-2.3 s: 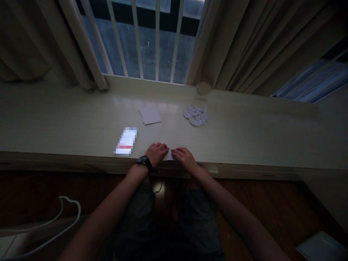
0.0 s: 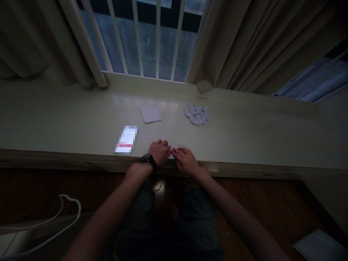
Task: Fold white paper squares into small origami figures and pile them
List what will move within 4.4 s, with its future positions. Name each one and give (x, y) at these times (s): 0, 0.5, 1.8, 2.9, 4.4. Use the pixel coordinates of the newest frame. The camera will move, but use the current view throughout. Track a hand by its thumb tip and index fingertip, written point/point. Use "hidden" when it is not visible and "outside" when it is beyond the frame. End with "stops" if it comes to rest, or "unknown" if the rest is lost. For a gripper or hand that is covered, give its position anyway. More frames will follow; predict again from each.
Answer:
right hand: (177, 160)/(171, 152) (181, 162)/(175, 153) (171, 144)/(173, 143) (173, 146)/(175, 145) (177, 148)/(178, 147)

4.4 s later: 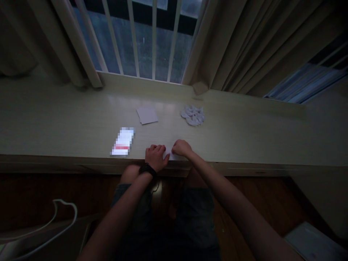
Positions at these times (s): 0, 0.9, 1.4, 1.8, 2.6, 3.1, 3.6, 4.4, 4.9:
left hand: (169, 154)/(167, 149) (169, 161)/(171, 155) (169, 160)/(172, 154) (167, 160)/(173, 155) (166, 162)/(172, 155) (166, 164)/(173, 156) (166, 164)/(174, 157) (166, 168)/(174, 158) (168, 167)/(174, 157)
right hand: (174, 149)/(176, 148) (177, 152)/(170, 144) (181, 164)/(173, 157) (177, 160)/(174, 156) (173, 151)/(174, 151) (173, 151)/(174, 150) (172, 151)/(173, 150) (173, 150)/(174, 148) (174, 164)/(171, 156)

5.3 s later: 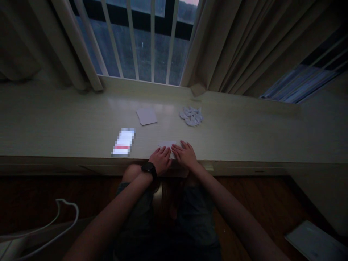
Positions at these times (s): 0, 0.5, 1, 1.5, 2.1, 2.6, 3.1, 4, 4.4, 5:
left hand: (172, 159)/(173, 151) (170, 158)/(173, 151) (170, 158)/(173, 150) (167, 150)/(170, 150) stops
right hand: (174, 152)/(171, 147) (173, 151)/(174, 151) (177, 145)/(178, 146) (177, 144)/(177, 145) (169, 154)/(168, 154) (171, 147)/(172, 149) unknown

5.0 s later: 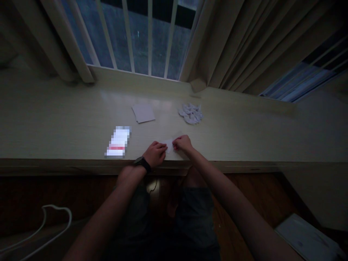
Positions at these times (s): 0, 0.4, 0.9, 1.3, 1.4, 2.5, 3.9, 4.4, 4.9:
white folded paper: (170, 146) (168, 145) (165, 146) (167, 148) (166, 148) (166, 153) (166, 154) (166, 153) (166, 150)
left hand: (165, 153)/(170, 149) (165, 150)/(166, 150) (165, 150)/(164, 141) (165, 151)/(164, 144) (165, 151)/(164, 145) stops
right hand: (174, 143)/(174, 145) (169, 146)/(170, 139) (167, 149)/(169, 143) (168, 149)/(169, 145) (168, 150)/(169, 145) (168, 151)/(167, 150) (169, 156)/(168, 149) (170, 161)/(168, 155) (168, 150)/(167, 151)

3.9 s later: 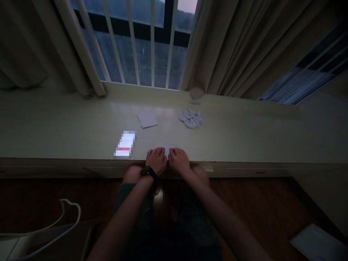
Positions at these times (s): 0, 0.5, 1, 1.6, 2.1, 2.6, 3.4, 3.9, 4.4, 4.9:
white folded paper: (167, 154) (168, 153) (167, 151) (169, 152) (168, 152) (168, 150) (168, 152) (167, 150) (166, 150) (163, 140)
left hand: (166, 156)/(166, 149) (166, 152)/(167, 146) (165, 150)/(167, 148) (165, 151)/(167, 147) (165, 150)/(167, 148) (165, 151)/(167, 148) (165, 150)/(167, 148) (164, 151)/(163, 141) (164, 151)/(162, 145) (162, 141)/(160, 141)
right hand: (170, 156)/(170, 150) (171, 160)/(169, 155) (169, 150)/(169, 152) (169, 142)/(171, 144) (169, 145)/(170, 147) (168, 158)/(168, 158) (168, 145)/(171, 148) (173, 146)/(174, 143) (169, 148)/(173, 142) (167, 142)/(168, 141)

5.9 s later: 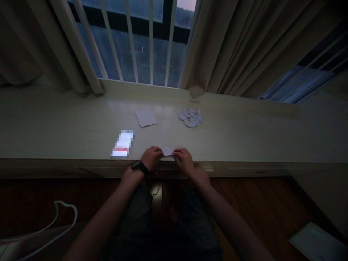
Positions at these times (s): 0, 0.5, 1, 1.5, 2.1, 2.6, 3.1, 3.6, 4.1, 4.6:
left hand: (163, 155)/(164, 155) (160, 151)/(159, 151) (165, 148)/(163, 148) (168, 149)/(166, 148) (169, 150)/(168, 150) (169, 148)/(168, 150) (169, 152)/(166, 149) (171, 151)/(168, 152) (172, 152)/(168, 156) (172, 154)/(168, 156)
right hand: (174, 156)/(172, 154) (175, 152)/(175, 152) (176, 147)/(177, 147) (174, 149)/(174, 148) (176, 150)/(176, 150) (176, 151)/(180, 151) (176, 147)/(180, 143) (171, 144)/(172, 147) (169, 145)/(174, 149) (170, 143)/(172, 150)

